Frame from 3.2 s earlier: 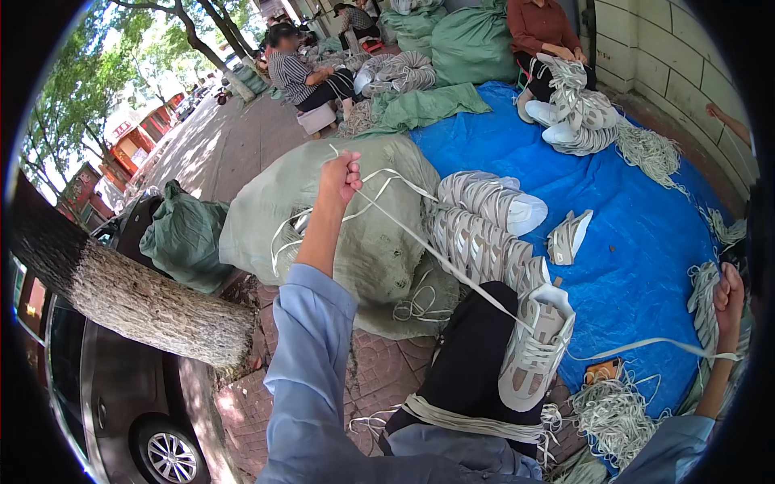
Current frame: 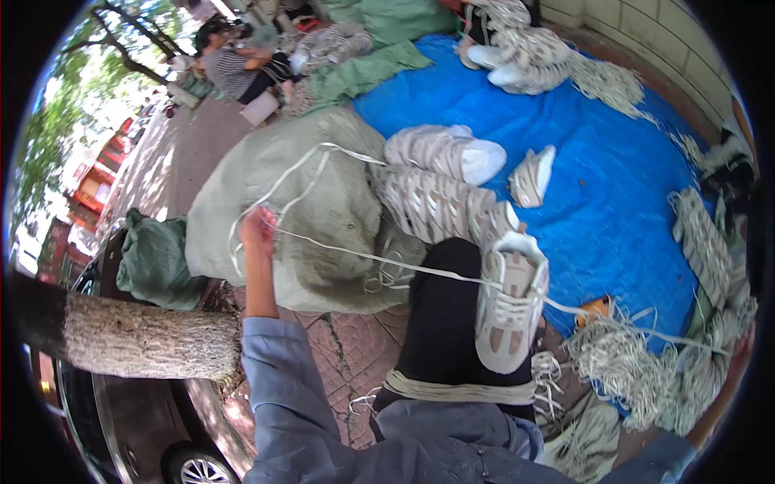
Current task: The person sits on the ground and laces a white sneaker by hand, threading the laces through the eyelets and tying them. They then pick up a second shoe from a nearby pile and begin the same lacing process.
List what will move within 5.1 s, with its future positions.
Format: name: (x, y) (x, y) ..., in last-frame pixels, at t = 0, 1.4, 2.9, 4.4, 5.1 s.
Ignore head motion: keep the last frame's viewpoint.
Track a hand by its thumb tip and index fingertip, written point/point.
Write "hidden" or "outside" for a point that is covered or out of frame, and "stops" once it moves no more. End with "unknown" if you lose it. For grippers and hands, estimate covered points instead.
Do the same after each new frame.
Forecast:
white shoelace: (511, 305) (504, 313) (502, 314) (493, 315) (488, 315)
left hand: (257, 206)/(260, 205) (490, 294)/(492, 292) (491, 294)/(492, 290) (483, 292)/(486, 289) (479, 293)/(480, 290)
right hand: (738, 342)/(736, 333) (516, 296)/(520, 299) (517, 293)/(514, 297) (505, 296)/(505, 295) (495, 299)/(498, 299)

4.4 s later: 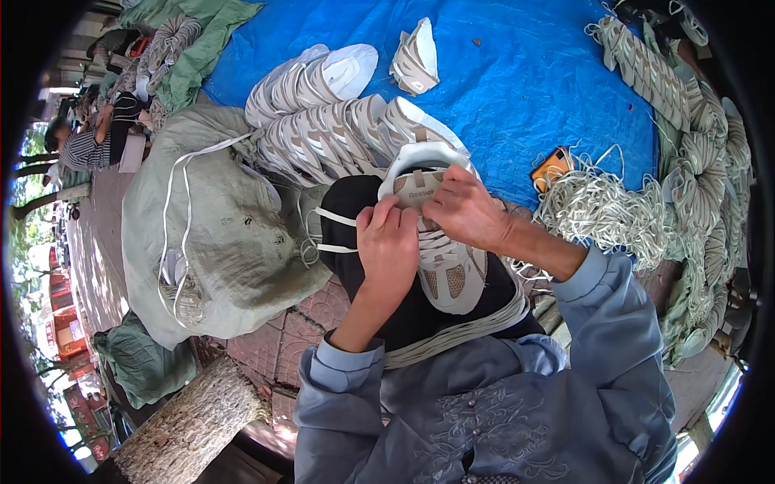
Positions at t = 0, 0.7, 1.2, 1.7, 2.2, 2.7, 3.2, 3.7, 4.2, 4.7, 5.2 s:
white shoelace: (436, 244) (430, 248) (433, 248) (435, 248) (451, 243) (391, 244) (408, 247) (453, 245) (453, 239) (455, 234) (436, 221)
left hand: (411, 224)/(411, 220) (406, 227)/(405, 224) (410, 228)/(411, 226) (413, 224)/(418, 219) (429, 230)/(435, 213) (434, 251)/(438, 231) (454, 256)/(457, 236) (428, 245)/(438, 230) (430, 227)/(424, 220) (445, 239)/(444, 227) (454, 261)/(455, 231)
right hand: (439, 215)/(439, 215) (430, 224)/(433, 224) (440, 222)/(438, 223) (440, 219)/(438, 218) (449, 214)/(450, 208) (436, 218)/(430, 208) (452, 201)/(448, 193) (439, 213)/(439, 205) (456, 201)/(463, 195) (455, 213)/(458, 210) (451, 216)/(457, 219)

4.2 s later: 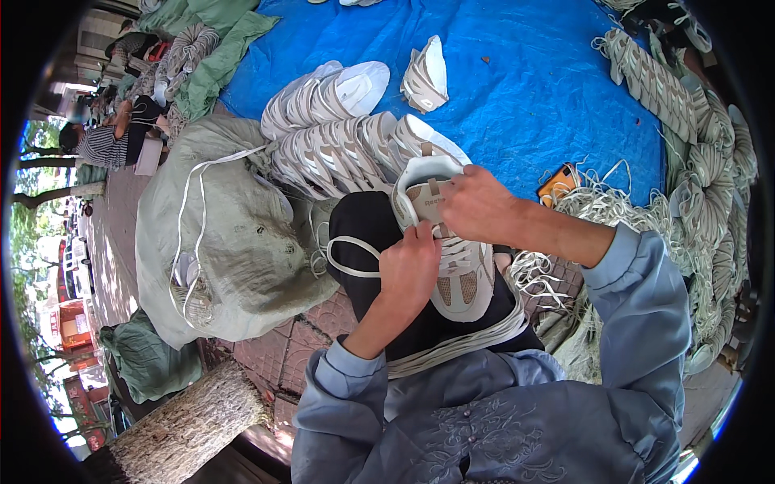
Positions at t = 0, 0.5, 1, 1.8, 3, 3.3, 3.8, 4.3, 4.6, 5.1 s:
white shoelace: (453, 253) (456, 249) (438, 235) (457, 249) (441, 235) (449, 241) (447, 243) (442, 238) (443, 238) (451, 247)
left hand: (432, 242)/(426, 235) (446, 253)/(445, 241) (454, 274)/(456, 246) (437, 235)/(434, 226) (156, 259)/(156, 256) (244, 237)/(244, 231) (405, 234)/(407, 225) (339, 237)/(339, 230) (350, 242)/(350, 233) (425, 230)/(423, 224)
right hand: (457, 217)/(464, 211) (457, 228)/(461, 225) (452, 231)/(458, 234) (454, 224)/(451, 230) (559, 81)/(564, 81) (574, 82)/(577, 80) (579, 67)/(585, 67) (584, 59)/(590, 55) (561, 82)/(559, 80) (461, 216)/(464, 216)

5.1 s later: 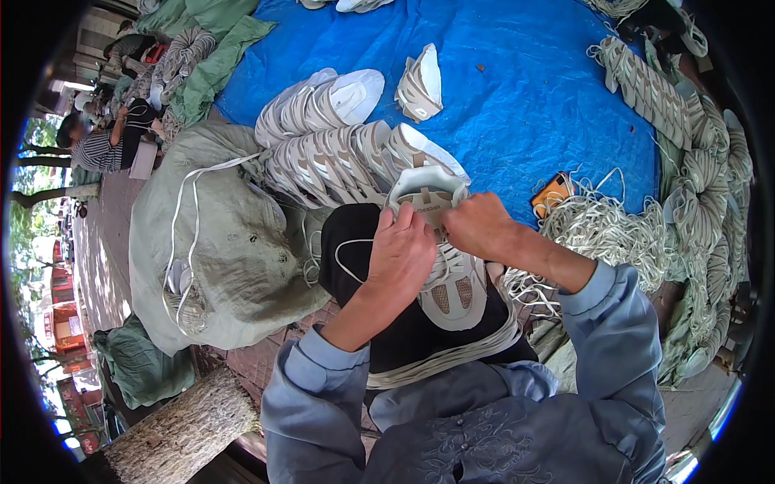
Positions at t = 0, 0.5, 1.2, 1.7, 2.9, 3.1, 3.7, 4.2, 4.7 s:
left hand: (420, 242)/(417, 236) (419, 237)/(421, 230) (434, 237)/(436, 234) (435, 232)/(434, 232) (414, 246)/(414, 237) (420, 245)/(418, 241) (402, 242)/(404, 222) (392, 247)/(398, 238) (334, 250)/(339, 236)
right hand: (456, 229)/(459, 228) (467, 245)/(467, 242) (463, 241)/(462, 239) (451, 241)/(446, 234) (459, 248)/(472, 241) (468, 245)/(475, 242) (462, 249)/(476, 243) (464, 243)/(472, 242) (461, 218)/(466, 215)

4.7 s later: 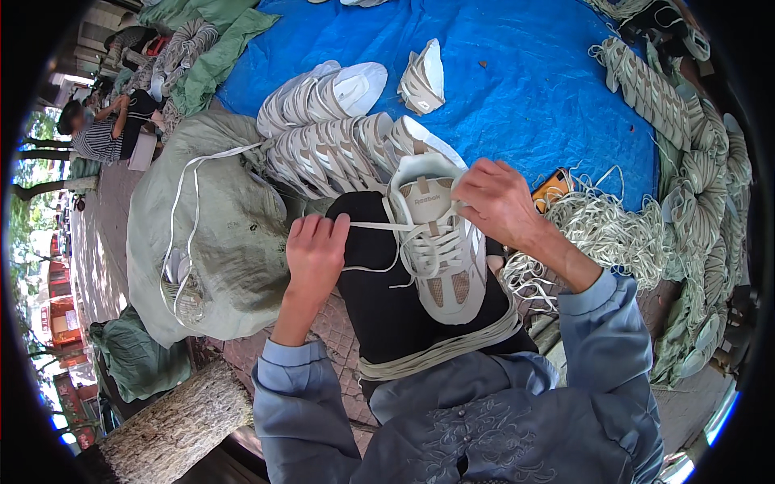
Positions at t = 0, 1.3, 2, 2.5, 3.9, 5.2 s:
left hand: (336, 237)/(342, 223) (433, 236)/(434, 223) (415, 233)/(417, 223) (419, 227)/(415, 224) (396, 206)/(399, 200) (422, 239)/(421, 232)
right hand: (463, 206)/(469, 203) (467, 237)/(463, 230) (453, 236)/(452, 227) (453, 235)/(450, 220) (552, 172)/(552, 169) (544, 182)/(546, 176)

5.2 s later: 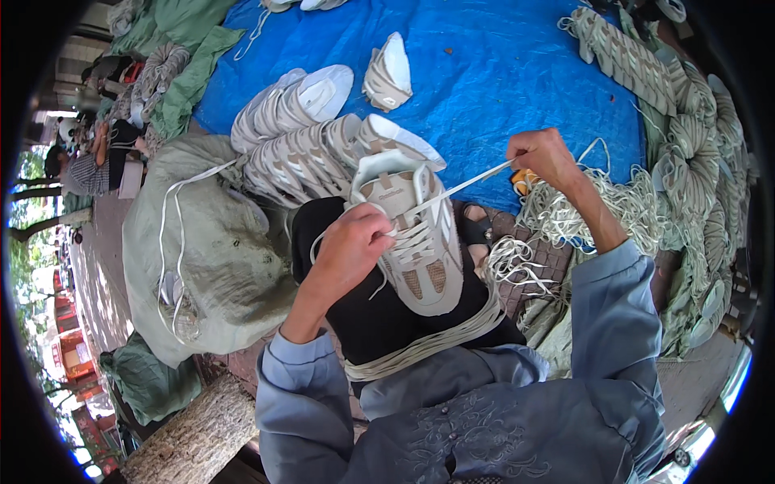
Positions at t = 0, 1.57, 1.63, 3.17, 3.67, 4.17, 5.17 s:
left hand: (386, 237)/(385, 231) (379, 217)/(376, 218) (379, 217)/(375, 219) (372, 237)/(372, 230) (377, 246)/(372, 238) (387, 240)/(388, 245) (372, 216)/(375, 201)
right hand: (514, 164)/(515, 158) (562, 141)/(563, 135) (564, 141)/(565, 135) (390, 226)/(388, 216) (441, 217)/(436, 201) (440, 212)/(443, 208) (479, 113)/(472, 108)

